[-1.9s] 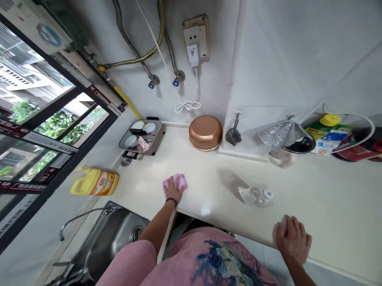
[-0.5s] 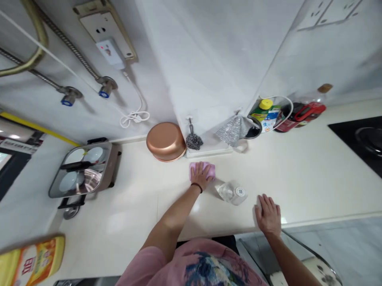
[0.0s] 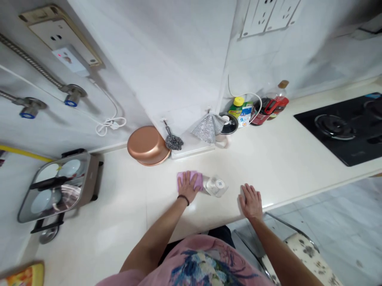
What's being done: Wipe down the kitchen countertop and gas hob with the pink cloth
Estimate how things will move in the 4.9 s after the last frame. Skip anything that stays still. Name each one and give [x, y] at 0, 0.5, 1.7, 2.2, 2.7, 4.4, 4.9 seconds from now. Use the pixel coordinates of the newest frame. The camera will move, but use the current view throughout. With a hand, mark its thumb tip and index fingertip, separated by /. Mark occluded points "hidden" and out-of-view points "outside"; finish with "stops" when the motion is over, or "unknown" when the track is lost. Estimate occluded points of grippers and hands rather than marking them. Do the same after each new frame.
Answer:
pink cloth: [190, 180] [211, 206] [261, 185] [207, 178] [261, 185] [216, 191] [252, 171]
clear plastic bottle with white cap: [215, 187] [215, 187] [174, 206] [173, 206] [173, 203] [182, 188] [167, 198]
left hand: [198, 188]/[196, 175] [219, 216]/[211, 195] [179, 206]/[163, 201] [179, 206]/[163, 201] [182, 205]/[164, 199] [188, 191]/[174, 187] [174, 200]/[155, 195]
right hand: [242, 197]/[242, 186] [240, 197]/[241, 186] [259, 191]/[256, 182] [209, 189]/[204, 179] [257, 191]/[258, 181] [220, 205]/[212, 195] [246, 176]/[245, 166]

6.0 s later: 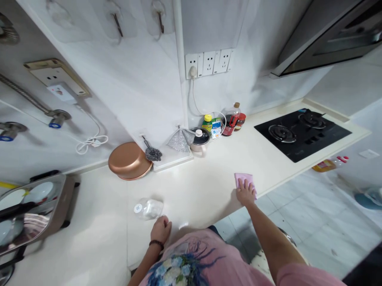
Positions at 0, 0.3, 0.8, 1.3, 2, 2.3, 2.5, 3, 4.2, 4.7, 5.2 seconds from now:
pink cloth: [245, 184] [210, 192] [212, 205] [231, 192] [242, 171] [238, 164] [221, 154] [201, 166] [212, 180] [250, 178] [231, 187]
left hand: [168, 223]/[168, 226] [168, 222]/[168, 226] [169, 222]/[168, 226] [169, 222]/[168, 226] [181, 209]/[175, 202] [183, 216]/[176, 209] [183, 220]/[176, 213] stops
right hand: [239, 188]/[239, 178] [205, 204]/[203, 192] [210, 217]/[205, 207] [222, 201]/[223, 191] [239, 177]/[236, 170] [233, 167]/[232, 161] [217, 158]/[216, 153] [198, 174]/[194, 167] [209, 192]/[206, 181] [245, 183]/[243, 175] [225, 197]/[224, 186]

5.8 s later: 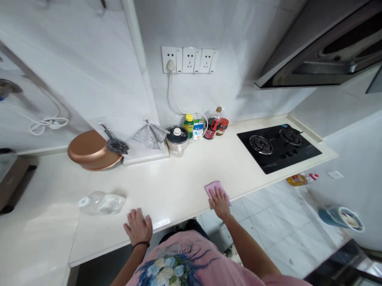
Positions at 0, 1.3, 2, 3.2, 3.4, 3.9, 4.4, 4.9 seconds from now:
pink cloth: [217, 193] [233, 166] [182, 177] [228, 148] [225, 148] [195, 170] [235, 165] [215, 177]
left hand: [146, 217]/[139, 210] [157, 211]/[149, 206] stops
right hand: [211, 200]/[210, 190] [227, 168]/[228, 162] [181, 189]/[175, 182] [222, 150]/[224, 145] [217, 148]/[220, 145] [192, 179]/[189, 171] [228, 168]/[230, 162] [207, 184]/[208, 175]

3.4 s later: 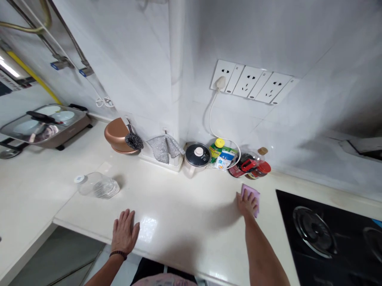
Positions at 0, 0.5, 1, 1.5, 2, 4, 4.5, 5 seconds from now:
pink cloth: [250, 199] [198, 203] [253, 233] [216, 230] [216, 253] [285, 270] [277, 224] [272, 205]
left hand: [135, 224]/[133, 211] [135, 224]/[133, 211] [136, 223]/[133, 212] [136, 224]/[134, 212] [137, 224]/[135, 211] [162, 235]/[153, 223] unknown
right hand: [238, 193]/[246, 191] [188, 212]/[192, 200] [241, 230]/[248, 222] [202, 232]/[210, 220] [203, 262]/[207, 245] [271, 270]/[275, 256] [267, 222]/[269, 215] [263, 204]/[265, 197]

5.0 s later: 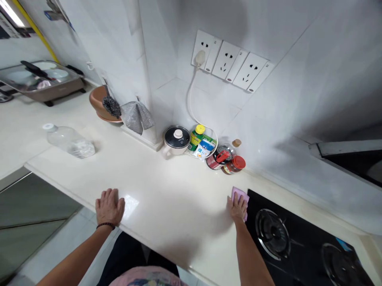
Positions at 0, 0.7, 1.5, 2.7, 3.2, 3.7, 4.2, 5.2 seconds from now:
pink cloth: [240, 202] [244, 182] [236, 219] [224, 203] [228, 185] [214, 210] [192, 247] [208, 179]
right hand: [230, 198]/[236, 194] [234, 176]/[236, 174] [227, 216]/[231, 210] [214, 202]/[220, 196] [219, 183]/[225, 179] [203, 211]/[210, 202] [181, 259]/[184, 241] [201, 183]/[203, 174]

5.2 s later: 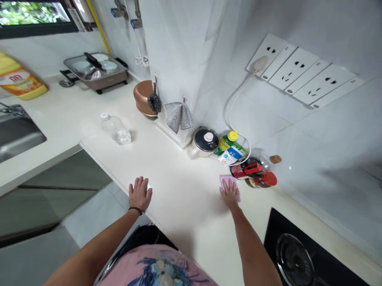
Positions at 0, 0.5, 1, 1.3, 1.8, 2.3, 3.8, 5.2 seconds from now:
pink cloth: [230, 188] [207, 206] [190, 235] [198, 211] [215, 177] [207, 177] [192, 166] [177, 223]
right hand: [221, 189]/[224, 181] [198, 213]/[200, 201] [180, 249]/[180, 233] [192, 223]/[190, 210] [208, 181]/[210, 172] [198, 182]/[201, 173] [186, 172]/[187, 163] [167, 236]/[168, 221]

